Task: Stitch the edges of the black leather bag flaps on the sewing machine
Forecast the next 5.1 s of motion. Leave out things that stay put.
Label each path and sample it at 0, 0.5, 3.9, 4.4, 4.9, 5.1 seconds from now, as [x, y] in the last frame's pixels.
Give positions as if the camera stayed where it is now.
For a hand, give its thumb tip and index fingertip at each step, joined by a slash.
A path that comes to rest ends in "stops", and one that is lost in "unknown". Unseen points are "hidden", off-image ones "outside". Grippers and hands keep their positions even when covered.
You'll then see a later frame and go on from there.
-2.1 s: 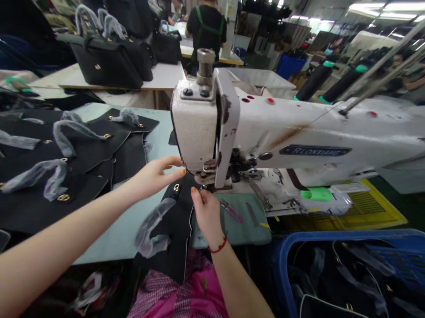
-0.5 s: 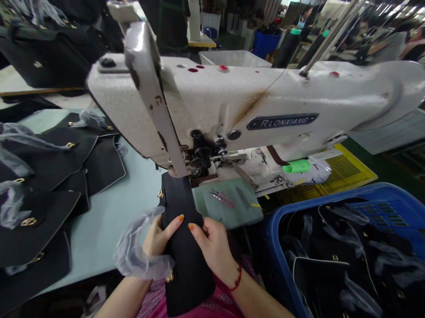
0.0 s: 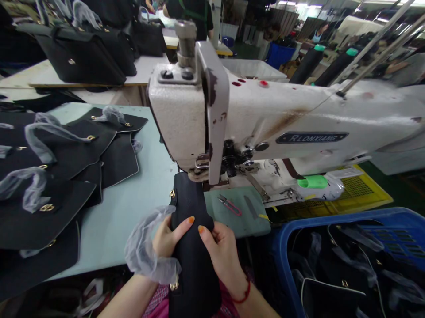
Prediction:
black leather bag flap with wrapped handle: [193, 240] [191, 229] [170, 189] [170, 188] [179, 194] [183, 195]
right hand: [201, 228]/[200, 238] [199, 210]/[197, 220] [189, 185]/[185, 200] [188, 184]/[185, 200] [193, 189]/[194, 203] [196, 189]/[198, 201]

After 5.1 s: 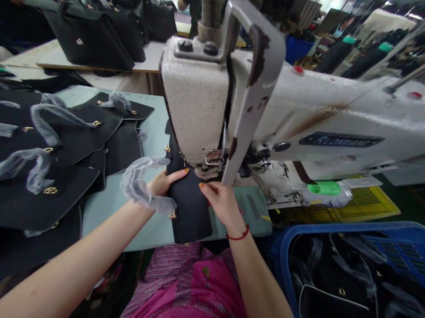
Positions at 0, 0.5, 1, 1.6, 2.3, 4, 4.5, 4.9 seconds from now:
right hand: [201, 185]/[201, 198] [200, 185]/[202, 199] [198, 188]/[199, 201] [199, 183]/[200, 199] [212, 190]/[215, 201] [214, 182]/[216, 190] [207, 183]/[210, 198] [205, 187]/[211, 204]

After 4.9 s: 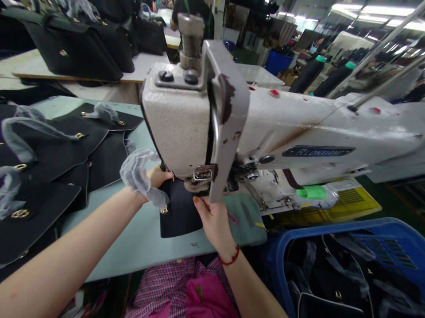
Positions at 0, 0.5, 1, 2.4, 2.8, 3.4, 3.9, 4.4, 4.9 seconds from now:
black leather bag flap with wrapped handle: [181, 196] [175, 206] [175, 198] [173, 192] [173, 187] [162, 179] [156, 197] [149, 217] [154, 217]
right hand: [196, 199]/[203, 216] [196, 220]/[194, 231] [192, 239]/[188, 237] [196, 205]/[191, 219] [195, 195]/[189, 207] [192, 221]/[187, 231] [191, 224]/[187, 236] [203, 216]/[196, 218] [188, 194]/[197, 211]

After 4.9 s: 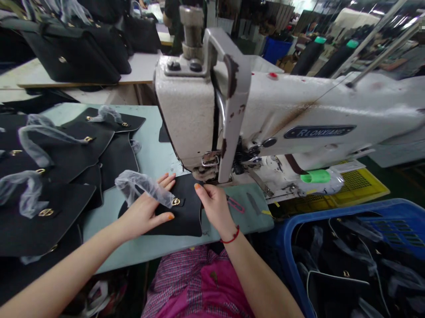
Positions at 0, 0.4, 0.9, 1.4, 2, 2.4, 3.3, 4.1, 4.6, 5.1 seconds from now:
black leather bag flap with wrapped handle: [166, 208] [160, 202] [158, 207] [158, 211] [160, 207] [159, 205] [152, 207] [147, 191] [139, 191] [138, 194]
left hand: [171, 213]/[174, 183] [181, 213]/[188, 178] [185, 216]/[187, 182] [187, 217]/[185, 184] [187, 211]/[184, 182] [184, 205]/[184, 180] [181, 190]/[180, 179] unknown
right hand: [196, 185]/[206, 201] [198, 186]/[206, 202] [201, 185]/[207, 201] [201, 186]/[210, 200] [202, 185]/[213, 200] [208, 196]/[217, 210] [206, 201]/[201, 219] [201, 182]/[195, 198] [200, 181]/[195, 195] [204, 202]/[198, 215]

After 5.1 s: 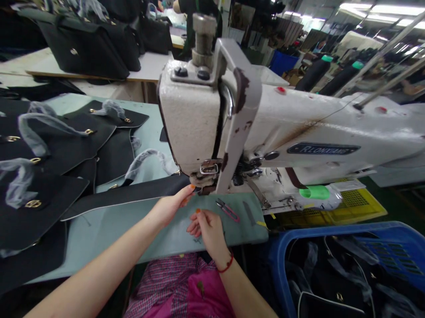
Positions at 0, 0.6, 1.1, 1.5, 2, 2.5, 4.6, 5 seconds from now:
black leather bag flap with wrapped handle: [131, 193] [132, 189] [135, 211] [152, 236] [144, 241] [164, 255] hidden [145, 266]
left hand: [195, 187]/[189, 198] [193, 184]/[189, 193] [193, 183]/[192, 192] [193, 186]/[204, 191] [180, 178]/[181, 169] [197, 186]/[200, 176] unknown
right hand: [199, 208]/[191, 220] [196, 217]/[190, 228] [196, 219]/[189, 230] [201, 215]/[195, 221] [188, 189]/[189, 208] [191, 194]/[198, 210] unknown

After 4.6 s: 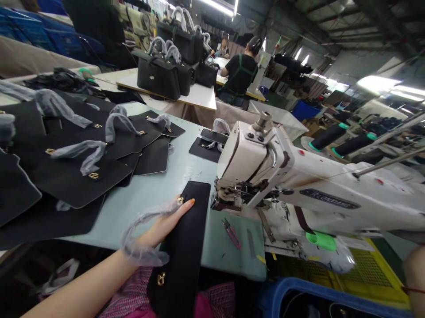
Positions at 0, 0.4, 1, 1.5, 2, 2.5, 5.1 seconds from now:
black leather bag flap with wrapped handle: hidden [161, 254] [214, 151] stops
black leather bag flap with wrapped handle: [83, 170] [83, 170] [99, 171] [152, 214] [169, 254] [151, 238] hidden

